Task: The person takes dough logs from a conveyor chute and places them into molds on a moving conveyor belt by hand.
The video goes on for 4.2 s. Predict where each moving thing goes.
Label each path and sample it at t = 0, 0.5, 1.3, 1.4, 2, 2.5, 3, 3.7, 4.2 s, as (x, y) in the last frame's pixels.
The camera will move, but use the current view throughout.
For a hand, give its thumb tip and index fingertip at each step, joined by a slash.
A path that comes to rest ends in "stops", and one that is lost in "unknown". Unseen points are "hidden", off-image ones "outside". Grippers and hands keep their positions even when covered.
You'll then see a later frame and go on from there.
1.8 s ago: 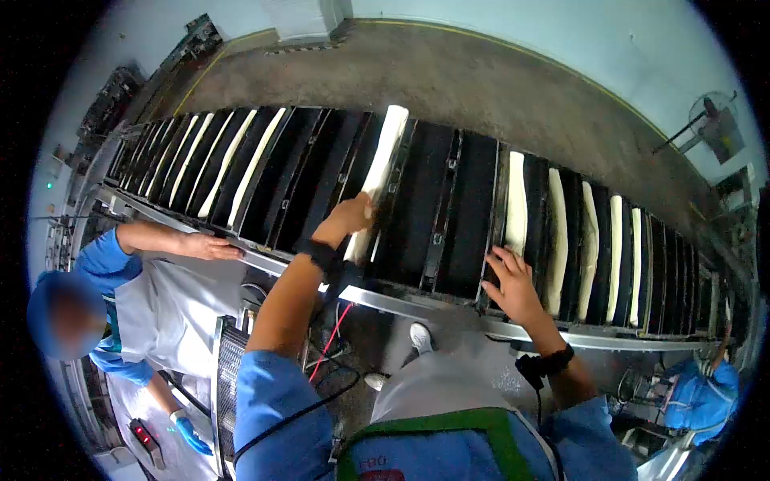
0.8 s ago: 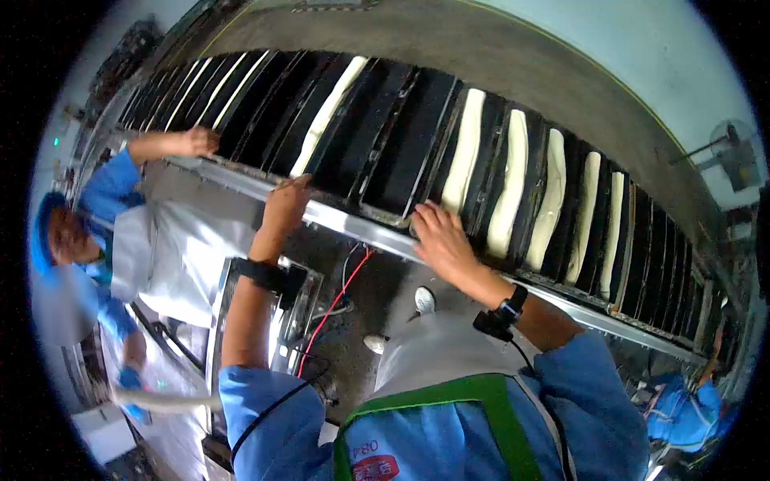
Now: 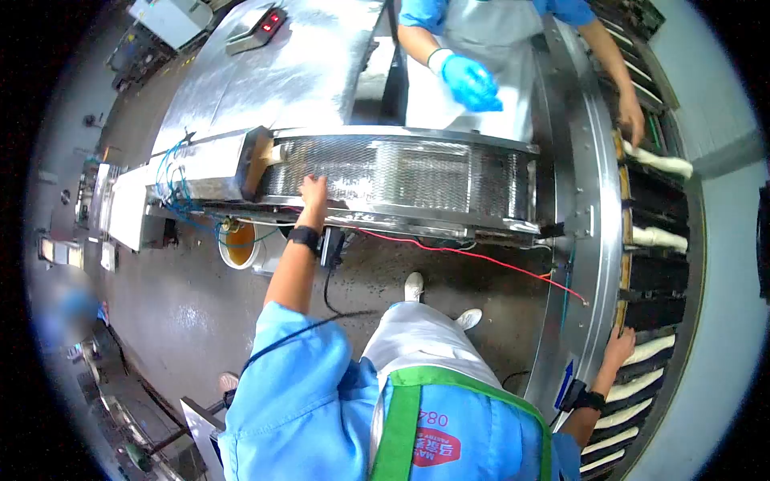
white dough log: (274, 155) (271, 161) (669, 182) (719, 254) (679, 284) (681, 284) (678, 274) stops
left hand: (325, 176)/(314, 174) (289, 150)/(288, 150) (637, 182)/(631, 151) (695, 240)/(697, 217) (644, 272)/(654, 274) (642, 272)/(649, 274) (546, 267)/(554, 258) (350, 228)/(355, 220) (305, 182)/(303, 180)

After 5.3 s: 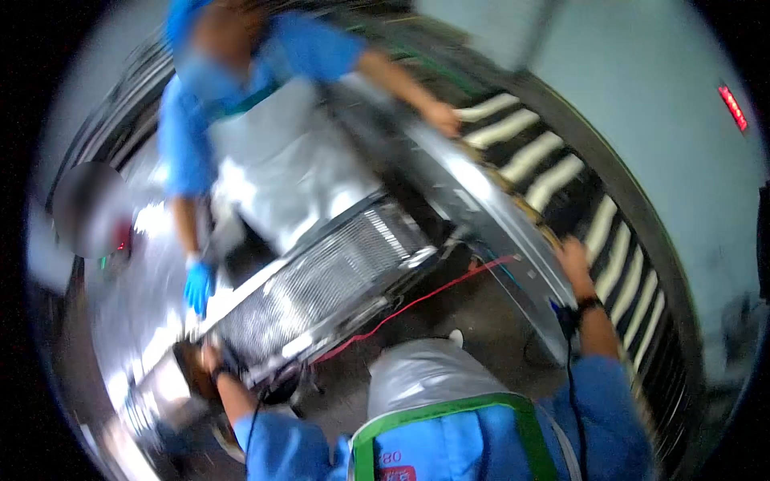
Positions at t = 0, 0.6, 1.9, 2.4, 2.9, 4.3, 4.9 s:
white dough log: (209, 350) (236, 355) (619, 218) (587, 203) (587, 203) (587, 203) hidden
left hand: (202, 329)/(206, 326) (217, 330)/(215, 306) (557, 227)/(554, 222) (528, 271)/(529, 256) (368, 376)/(357, 364) (305, 456)/(295, 443) (289, 439)/(281, 432)
right hand: (557, 249)/(564, 244) (552, 245)/(556, 240) (634, 339)/(635, 328) (622, 340)/(623, 329) (574, 346)/(575, 332) (571, 358)/(583, 334) (634, 337)/(644, 319)

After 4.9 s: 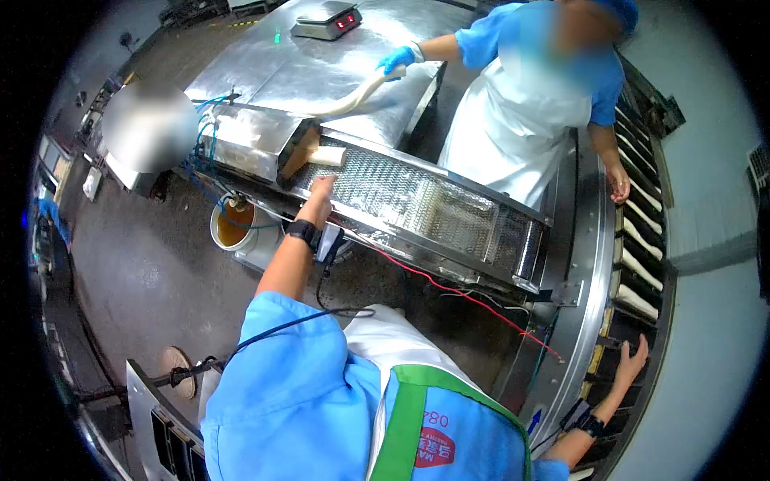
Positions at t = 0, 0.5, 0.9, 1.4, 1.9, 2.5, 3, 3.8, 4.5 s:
white dough log: (325, 156) (326, 158) (369, 175) (526, 209) (677, 380) (641, 394) (639, 392) (641, 382) (641, 382)
left hand: (336, 177)/(331, 176) (347, 148)/(348, 147) (355, 155)/(356, 155) (524, 195)/(516, 187) (679, 385)/(679, 380) (622, 393)/(632, 395) (615, 391)/(626, 387) (375, 199)/(377, 194) (345, 159)/(344, 159)
right hand: (625, 341)/(641, 332) (579, 389)/(598, 380) (572, 403)/(588, 396) (596, 400)/(613, 395) (601, 400)/(611, 396) (600, 398)/(612, 391) (604, 400)/(606, 398) (612, 389)/(617, 393) (616, 394)/(619, 398)

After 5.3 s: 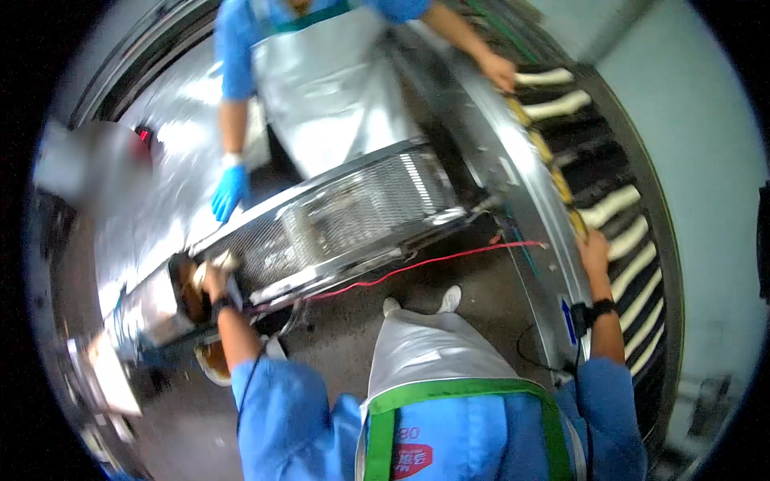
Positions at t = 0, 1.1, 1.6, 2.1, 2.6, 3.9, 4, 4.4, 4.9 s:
white dough log: (213, 269) (619, 169) (610, 163) (605, 162) (604, 158) (579, 103) stops
white dough log: hidden hidden hidden hidden hidden hidden hidden (193, 291) (226, 299)
left hand: (208, 260)/(212, 259) (570, 162)/(577, 142) (581, 176)/(580, 172) (582, 171)/(578, 169) (576, 182)/(573, 179) (333, 268)/(329, 257) (324, 275)/(320, 263) (256, 293)/(246, 284) (232, 220)/(231, 210)
right hand: (580, 237)/(588, 231) (594, 239)/(600, 235) (592, 240)/(598, 231) (592, 239)/(597, 229) (587, 236)/(593, 225) (542, 227)/(550, 205) (530, 242)/(540, 218) (511, 243)/(529, 207) (524, 322)/(541, 295)

